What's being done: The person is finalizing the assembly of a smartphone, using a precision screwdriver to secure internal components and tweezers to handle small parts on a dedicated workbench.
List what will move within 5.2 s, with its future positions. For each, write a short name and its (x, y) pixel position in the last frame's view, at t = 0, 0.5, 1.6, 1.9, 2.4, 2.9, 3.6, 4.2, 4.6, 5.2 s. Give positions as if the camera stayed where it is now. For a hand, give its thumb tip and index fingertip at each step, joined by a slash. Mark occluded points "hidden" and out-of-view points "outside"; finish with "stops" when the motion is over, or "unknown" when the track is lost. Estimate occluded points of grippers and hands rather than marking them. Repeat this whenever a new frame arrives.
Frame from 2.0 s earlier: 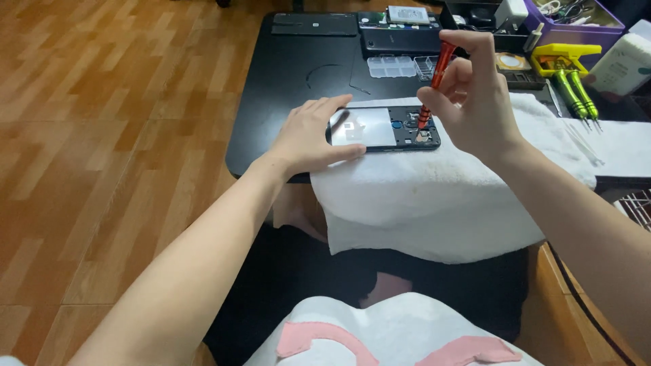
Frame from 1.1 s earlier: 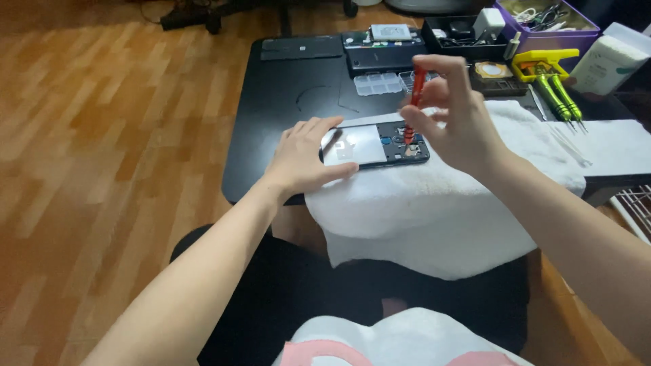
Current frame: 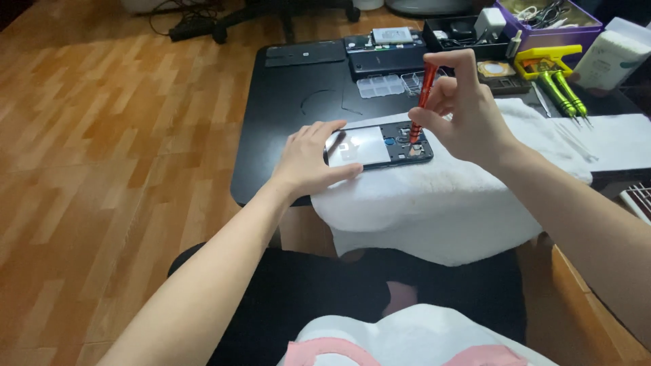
red precision screwdriver: (422, 104) (417, 106) (418, 104) (408, 106) (415, 103) (418, 105) (417, 104) (412, 106) (415, 105) (419, 104)
right hand: (411, 114)/(430, 63) (409, 119)/(421, 66) (417, 113)/(417, 69) (394, 113)/(408, 69) (414, 117)/(415, 65) (411, 113)/(424, 66) (416, 116)/(418, 68) (403, 109)/(410, 63) (397, 114)/(414, 63) (411, 121)/(423, 60)

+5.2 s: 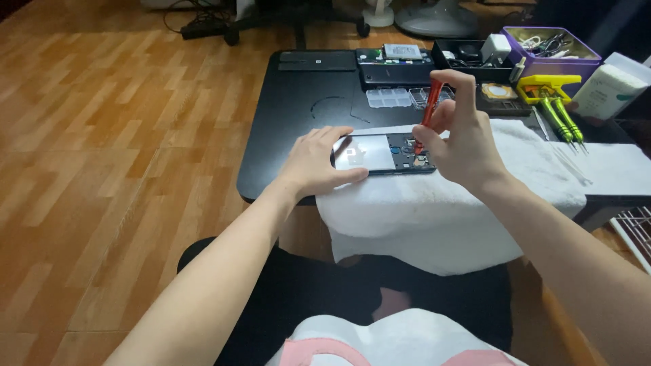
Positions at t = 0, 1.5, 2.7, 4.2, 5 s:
red precision screwdriver: (428, 115) (467, 76) (461, 71) (474, 70) (464, 67)
left hand: (367, 176)/(351, 131) (414, 127)/(405, 121) (408, 126)/(405, 121) stops
right hand: (419, 131)/(436, 74) (450, 78)/(451, 80) (444, 72)/(450, 79) (462, 64)/(462, 79) (447, 65)/(454, 74)

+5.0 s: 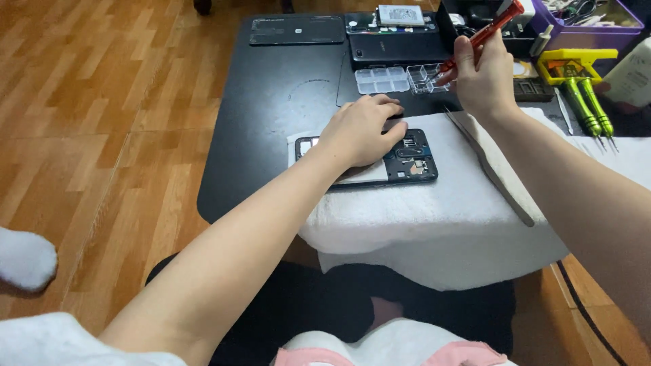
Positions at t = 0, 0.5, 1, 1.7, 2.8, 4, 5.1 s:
red precision screwdriver: (478, 40) (471, 64) (426, 98) (408, 108) (403, 110) (396, 107) (459, 104)
left hand: (405, 121)/(402, 111) (396, 115)/(395, 96) (362, 172)/(354, 139) (358, 171)/(359, 152) (355, 168)/(355, 165) (358, 170)/(356, 161) (324, 150)/(340, 133)
right hand: (457, 37)/(464, 47) (461, 50)/(450, 85) (414, 85)/(410, 106) (392, 98)/(389, 118) (387, 112)/(391, 120) (378, 111)/(381, 119) (438, 110)/(444, 119)

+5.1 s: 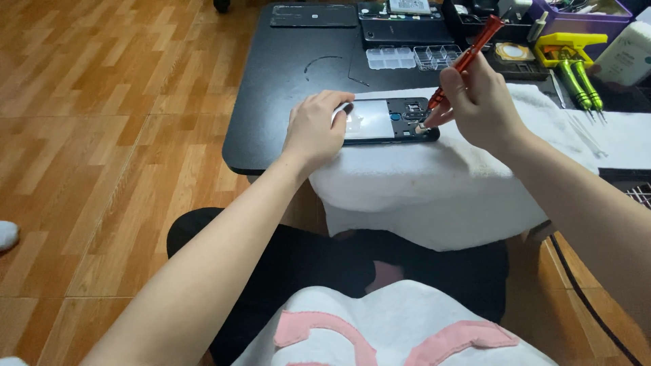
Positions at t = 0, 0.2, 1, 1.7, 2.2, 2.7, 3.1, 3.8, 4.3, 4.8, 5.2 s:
red precision screwdriver: (462, 65) (467, 67) (442, 72) (442, 72) (354, 72) (341, 79) (336, 81) (321, 78) (318, 75) (308, 80) (316, 78)
left hand: (339, 111)/(354, 99) (340, 111)/(355, 100) (286, 116)/(302, 71) (286, 109)/(306, 76) (301, 113)/(313, 90) (308, 116)/(319, 98) (308, 117)/(321, 100) (312, 113)/(323, 100) (310, 115)/(320, 107) (311, 116)/(314, 99) (310, 116)/(319, 104)
right hand: (444, 70)/(448, 81) (448, 73)/(454, 83) (423, 78)/(429, 86) (421, 80)/(426, 84) (337, 81)/(343, 88) (328, 93)/(337, 97) (323, 96)/(334, 98) (309, 102)/(317, 30) (316, 91)/(314, 29) (301, 94)/(302, 33) (307, 95)/(312, 29)

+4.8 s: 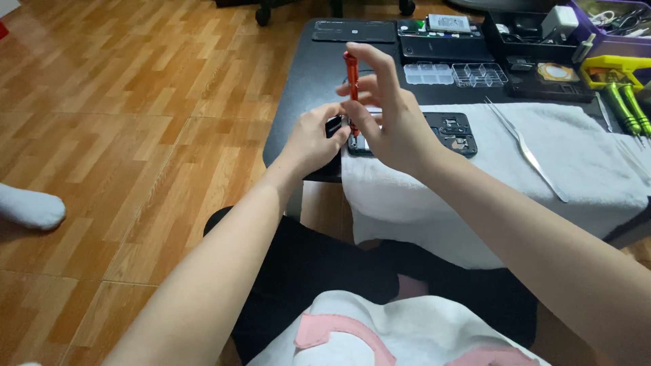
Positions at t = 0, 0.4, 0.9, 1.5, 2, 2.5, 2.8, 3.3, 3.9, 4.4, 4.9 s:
red precision screwdriver: (353, 94) (360, 92) (359, 90) (362, 92) (357, 91) (356, 95) (364, 92) (360, 97) (365, 97) (369, 94) (355, 95)
right hand: (345, 106)/(353, 50) (349, 107)/(362, 46) (355, 113)/(359, 48) (355, 111)/(363, 50) (357, 109)/(355, 53) (358, 110)/(356, 54) (356, 109)/(368, 50) (356, 113)/(361, 59) (364, 110)/(370, 59) (352, 106)/(374, 53) (341, 110)/(352, 52)

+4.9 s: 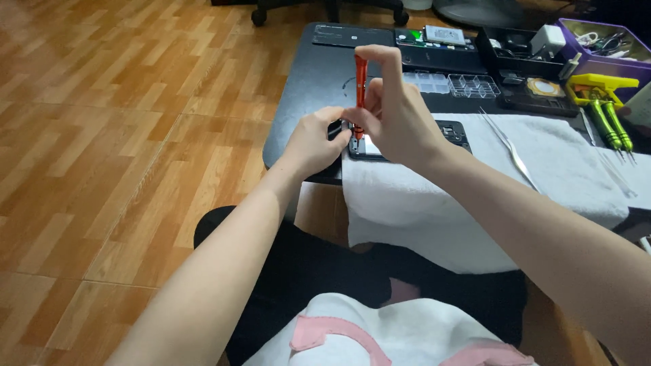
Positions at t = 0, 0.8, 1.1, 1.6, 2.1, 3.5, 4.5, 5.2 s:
red precision screwdriver: (360, 98) (367, 100) (362, 98) (379, 100) (367, 98) (376, 100) (370, 102) (413, 110)
right hand: (346, 112)/(360, 56) (348, 123)/(375, 61) (359, 112)/(362, 58) (363, 106)/(393, 64) (358, 106)/(372, 55) (356, 105)/(385, 61) (357, 98)/(375, 66) (394, 109)/(405, 90)

